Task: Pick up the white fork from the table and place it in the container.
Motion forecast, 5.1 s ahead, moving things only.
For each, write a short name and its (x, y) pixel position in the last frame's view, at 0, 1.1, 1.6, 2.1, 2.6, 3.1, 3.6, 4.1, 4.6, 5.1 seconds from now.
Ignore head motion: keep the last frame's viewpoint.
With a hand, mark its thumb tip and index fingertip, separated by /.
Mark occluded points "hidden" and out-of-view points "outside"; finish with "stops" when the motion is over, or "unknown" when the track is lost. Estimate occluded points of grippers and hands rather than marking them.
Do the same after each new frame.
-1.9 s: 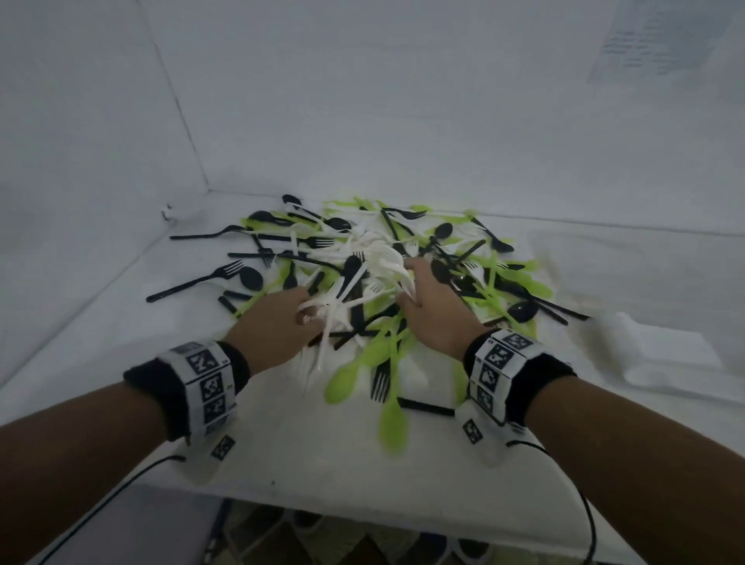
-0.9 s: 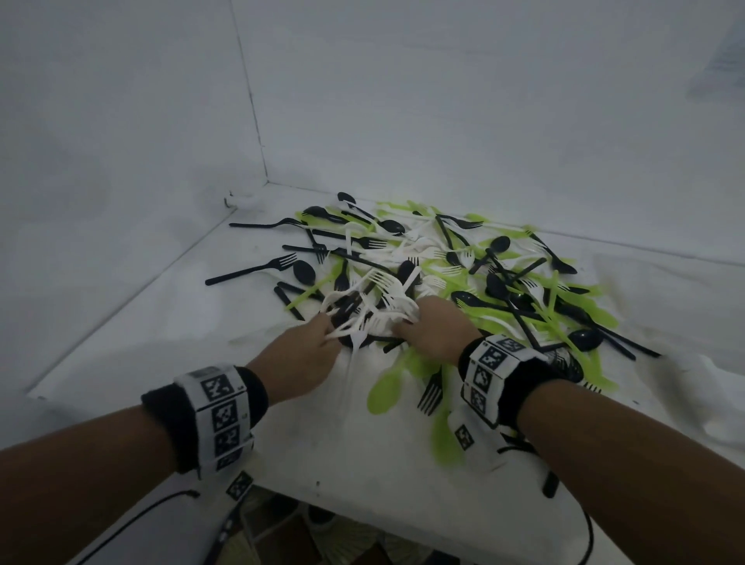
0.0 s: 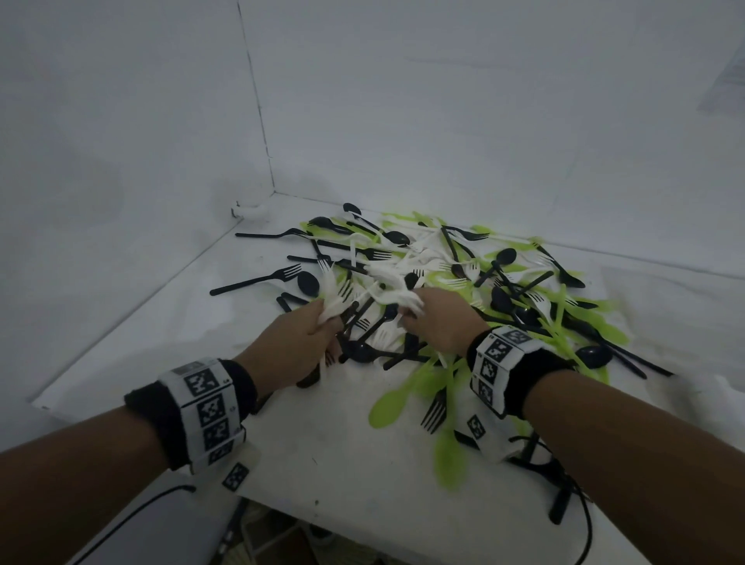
bunch of white plastic forks: (396, 296) (455, 288) (593, 325) (654, 323) (649, 320) (649, 315) (652, 318) (657, 315) (634, 310) (586, 323)
bunch of white plastic forks: (331, 303) (408, 280) (430, 270) (555, 306) (548, 324) (575, 319) (568, 296) (607, 341) (555, 312) (566, 304)
left hand: (337, 317)/(336, 331) (407, 237)/(425, 241) (435, 224)/(441, 232) (551, 318)/(534, 326) (573, 334)/(568, 337) (581, 330)/(593, 332) (567, 299)/(566, 320) (615, 335)/(618, 337) (575, 319)/(564, 308) (589, 304)/(580, 304)
right hand: (403, 314)/(409, 319) (429, 290)/(459, 323) (555, 345)/(600, 368) (613, 307)/(590, 320) (624, 304)/(608, 321) (621, 300)/(592, 319) (631, 303)/(611, 314) (623, 307)/(601, 321) (612, 310)/(607, 329) (575, 335)/(584, 323)

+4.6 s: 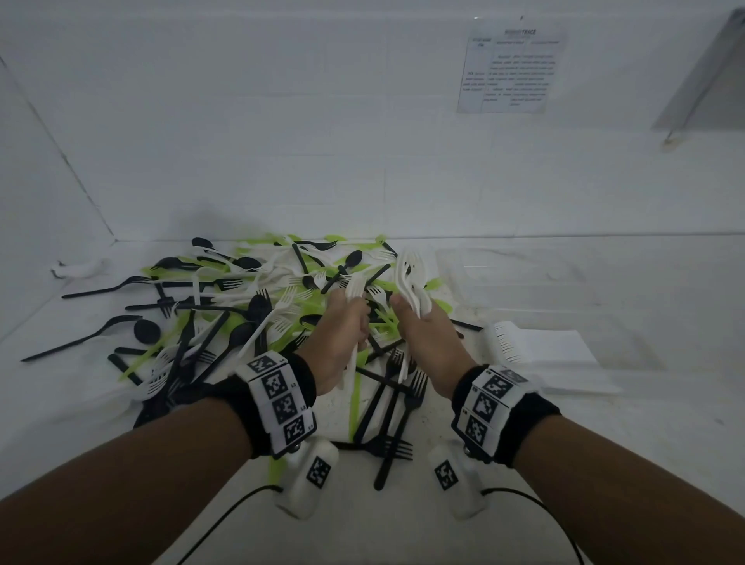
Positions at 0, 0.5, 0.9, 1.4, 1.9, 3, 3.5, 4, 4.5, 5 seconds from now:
bunch of white plastic forks: (412, 289) (392, 307) (394, 313) (416, 303) (393, 299) (375, 309) (366, 303) (352, 321) (380, 325) (352, 339)
bunch of white plastic forks: (353, 305) (367, 295) (341, 296) (345, 320) (357, 322) (352, 333) (333, 336) (332, 323) (318, 309) hidden
left hand: (368, 308)/(362, 300) (380, 292)/(381, 293) (334, 280)/(336, 280) (333, 284)/(330, 279) (363, 289)/(359, 294) (349, 296)/(353, 278) (327, 308)/(331, 299) (334, 296)/(336, 295) (309, 289)/(309, 280) (347, 304)/(360, 309)
right hand: (396, 293)/(398, 309) (383, 320)/(393, 307) (377, 317)/(383, 309) (409, 308)/(408, 303) (379, 302)/(370, 305) (359, 311)/(349, 300) (366, 311)/(357, 320) (355, 315)/(343, 337) (374, 297)/(365, 290) (347, 301)/(327, 293)

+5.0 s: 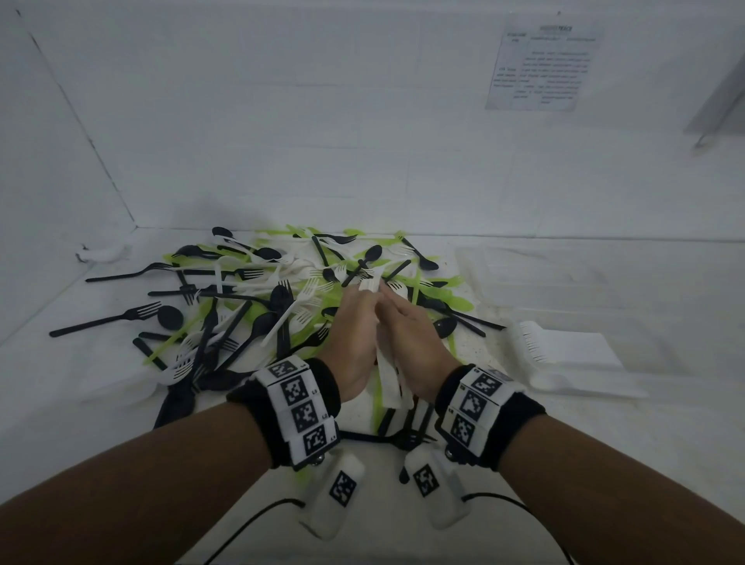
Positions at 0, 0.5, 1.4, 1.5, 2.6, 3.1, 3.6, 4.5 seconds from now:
bunch of white plastic forks: (380, 332) (382, 330) (364, 299) (359, 297) (631, 328) (644, 343) (637, 343) (614, 334)
left hand: (376, 297)/(387, 303) (372, 297)/(390, 283) (377, 326)/(355, 268) (366, 326)/(349, 270) (603, 330)/(600, 313) (617, 340)/(608, 334) (602, 330)/(595, 340) (565, 274)/(536, 223)
right hand: (375, 294)/(355, 286) (387, 290)/(358, 289) (366, 313)/(356, 315) (375, 303)/(377, 284) (674, 336)/(658, 323) (679, 343)/(672, 339) (675, 342)/(668, 339) (603, 259)/(599, 252)

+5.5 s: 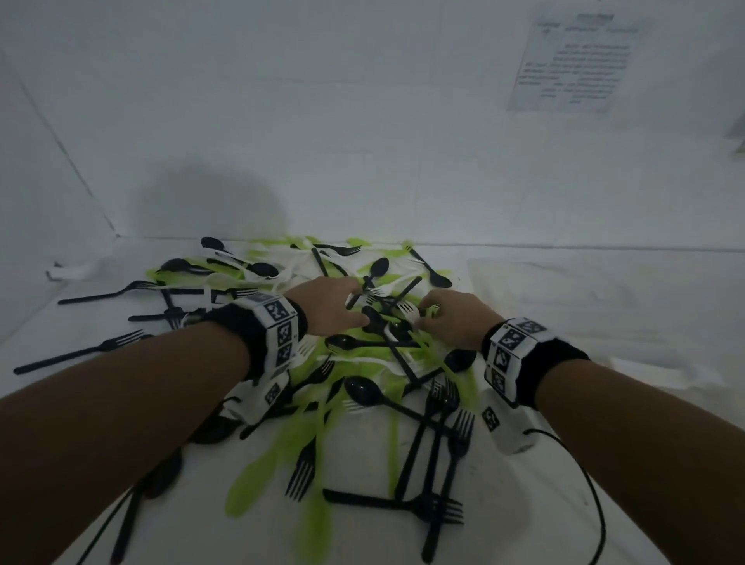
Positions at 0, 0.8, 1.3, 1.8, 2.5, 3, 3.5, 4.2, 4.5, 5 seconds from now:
bunch of white plastic forks: hidden hidden hidden (355, 237) (364, 339) (372, 354) (350, 288) (313, 304) (315, 312) (300, 294)
bunch of white plastic forks: hidden hidden hidden hidden (400, 256) (435, 237) (413, 281) (396, 286) (387, 283) (405, 259)
left hand: (370, 317)/(359, 292) (375, 272)/(368, 277) (390, 289)/(384, 291) (356, 232)/(345, 232) (355, 363)/(366, 338) (370, 360)/(362, 358) (347, 301)/(341, 311) (321, 309)/(335, 301) (310, 329)/(325, 313) (301, 315)/(288, 333)
right hand: (415, 319)/(421, 311) (415, 326)/(428, 324) (418, 326)/(427, 321) (415, 332)/(426, 328) (398, 261)/(409, 276) (433, 243)/(440, 263) (422, 291)/(419, 298) (406, 301)/(408, 310) (405, 292)/(408, 300) (422, 272)/(411, 261)

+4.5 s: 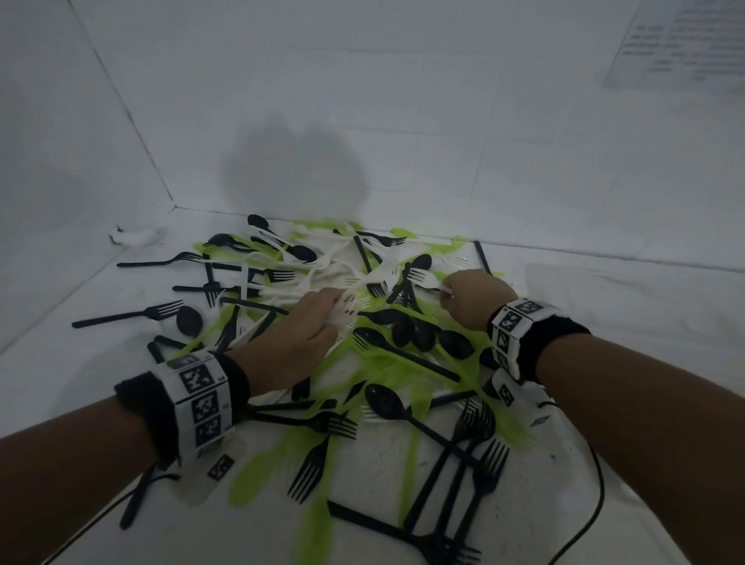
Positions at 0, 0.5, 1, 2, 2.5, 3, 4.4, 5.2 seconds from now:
bunch of white plastic forks: (343, 305) (330, 285) (353, 270) (394, 254) (349, 194) (311, 250) (320, 297) (204, 301)
bunch of white plastic forks: (428, 281) (451, 257) (416, 283) (441, 318) (418, 331) (391, 274) (367, 306) (297, 346)
left hand: (336, 323)/(355, 307) (328, 307)/(313, 324) (355, 288)/(339, 301) (402, 278)/(390, 287) (354, 209)/(349, 212) (313, 267)/(313, 274) (316, 315)/(305, 316) (196, 327)/(190, 333)
right hand: (447, 293)/(450, 303) (469, 274)/(458, 260) (416, 307)/(433, 302) (445, 339)/(464, 349) (427, 358)/(445, 346) (402, 295)/(421, 307) (357, 304)/(354, 312) (299, 364)/(309, 360)

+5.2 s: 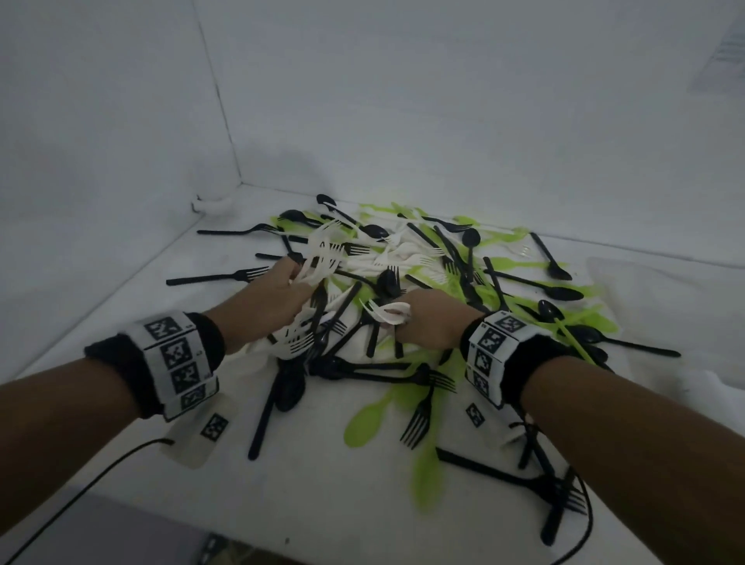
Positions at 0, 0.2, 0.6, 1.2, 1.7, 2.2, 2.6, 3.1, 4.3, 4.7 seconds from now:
bunch of white plastic forks: (319, 261) (305, 270) (289, 302) (220, 308) (221, 359) (188, 343) (205, 337) (215, 330) (192, 283) (267, 266)
bunch of white plastic forks: (389, 312) (393, 298) (352, 341) (321, 266) (286, 275) (306, 266) (268, 327) (297, 238) (306, 218) (360, 251)
left hand: (309, 285)/(306, 290) (295, 302)/(292, 306) (287, 326)/(279, 330) (216, 338)/(197, 353) (204, 374)/(190, 372) (170, 373)/(136, 358) (199, 362)/(179, 344) (210, 356)/(185, 351) (194, 314)/(169, 312) (274, 286)/(265, 297)
right hand: (392, 329)/(399, 326) (390, 316)/(406, 316) (368, 348)/(380, 344) (328, 279)/(340, 289) (287, 292)/(296, 285) (294, 286)/(315, 279) (272, 352)/(283, 348) (275, 243)/(294, 270) (292, 217)/(308, 244) (347, 250)/(347, 267)

